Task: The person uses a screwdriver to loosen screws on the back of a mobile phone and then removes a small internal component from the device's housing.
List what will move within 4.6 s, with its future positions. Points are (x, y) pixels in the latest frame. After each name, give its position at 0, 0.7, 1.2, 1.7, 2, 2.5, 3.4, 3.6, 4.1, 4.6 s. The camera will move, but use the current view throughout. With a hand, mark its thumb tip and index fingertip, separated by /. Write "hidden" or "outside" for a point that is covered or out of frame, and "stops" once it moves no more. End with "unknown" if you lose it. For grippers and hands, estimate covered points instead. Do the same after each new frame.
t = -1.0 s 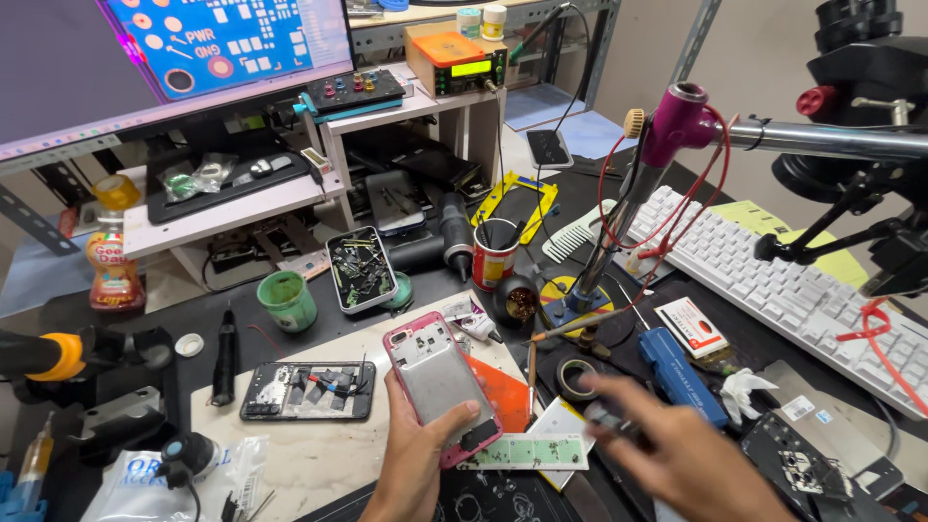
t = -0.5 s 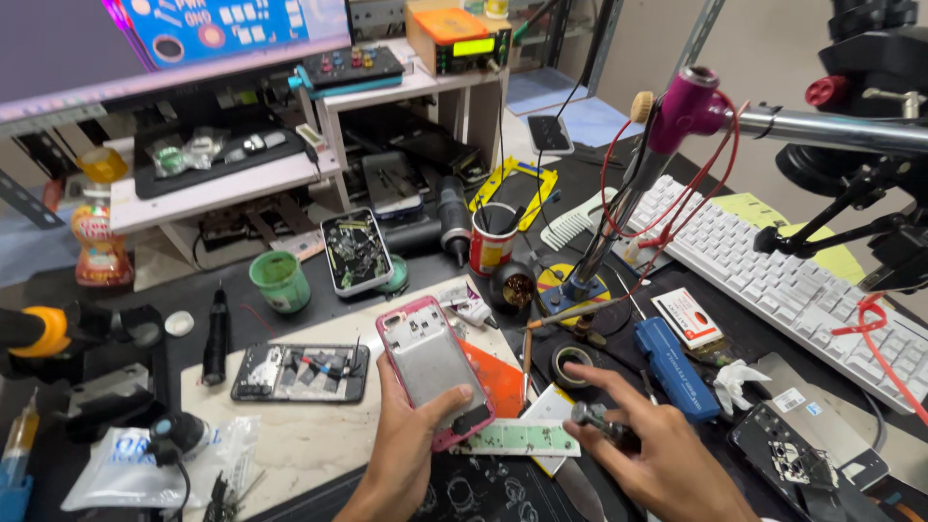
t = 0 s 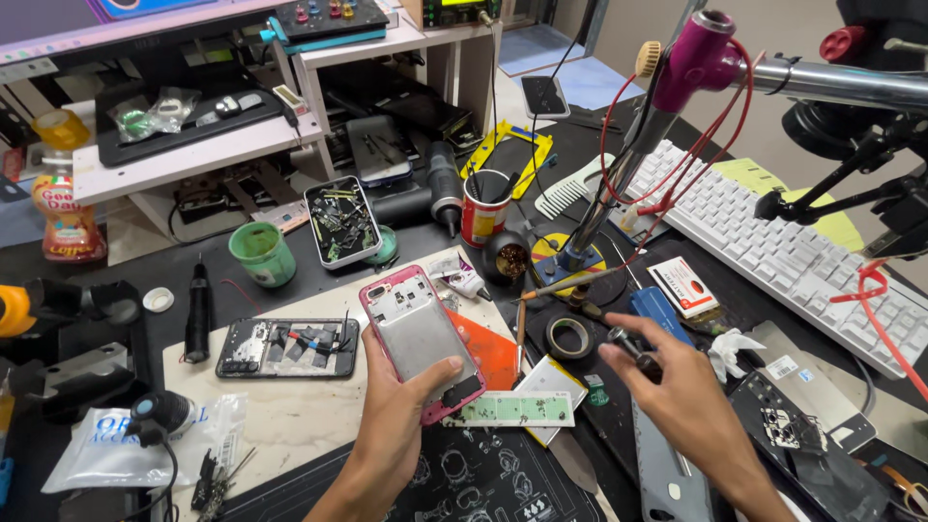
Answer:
pink phone with exposed silver back: (420, 342) (424, 348) (430, 349) (462, 371) (508, 404) (509, 408) (503, 407) (506, 406) (509, 413) (512, 414)
black precision screwdriver: (634, 351) (539, 412) (531, 416) (554, 393) (562, 401) (556, 410) (564, 363) (580, 356) (571, 361) (570, 366)
left hand: (455, 363)/(410, 313) (456, 363)/(415, 313) (464, 363)/(421, 314) (474, 370)/(448, 309) (515, 411)/(507, 355) (519, 410)/(526, 407) (506, 401)/(510, 405) stops
right hand: (601, 355)/(606, 319) (526, 425)/(523, 402) (531, 429)/(531, 405) (553, 407)/(552, 378) (551, 413)/(545, 384) (548, 424)/(538, 385) (573, 385)/(556, 357) (580, 380)/(574, 348) (570, 378)/(570, 348) (568, 381)/(570, 350)

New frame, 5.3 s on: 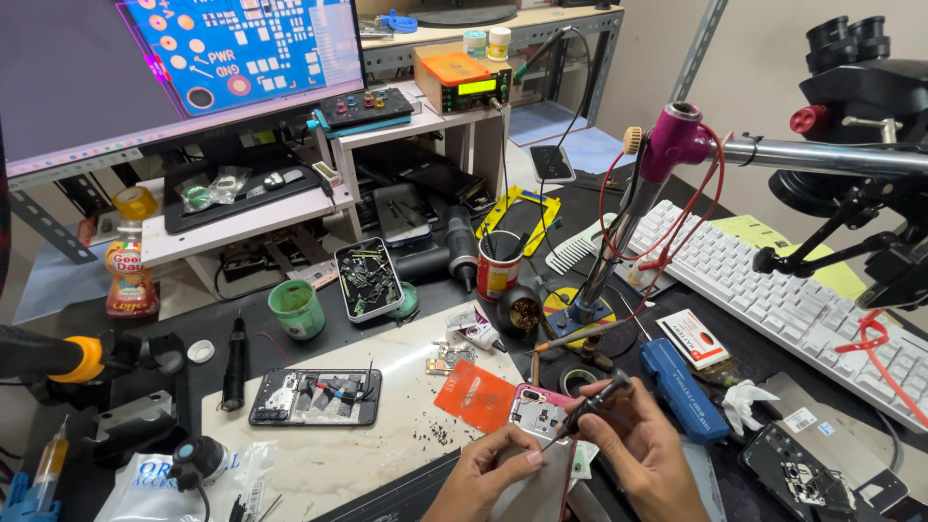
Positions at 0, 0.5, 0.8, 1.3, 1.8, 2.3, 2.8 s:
pink phone with exposed silver back: (534, 460) (534, 457) (532, 456) (533, 454) (529, 451) (507, 440) (490, 408)
left hand: (533, 454)/(534, 460) (531, 452)/(531, 457) (532, 452)/(531, 455) (534, 450)/(533, 457) (526, 434)/(538, 441) (489, 402)/(499, 397) (513, 428)/(474, 371)
right hand: (585, 421)/(586, 391) (584, 420)/(585, 392) (586, 421)/(589, 393) (587, 420)/(588, 390) (589, 418)/(587, 389) (603, 411)/(602, 382) (603, 437)/(615, 379)

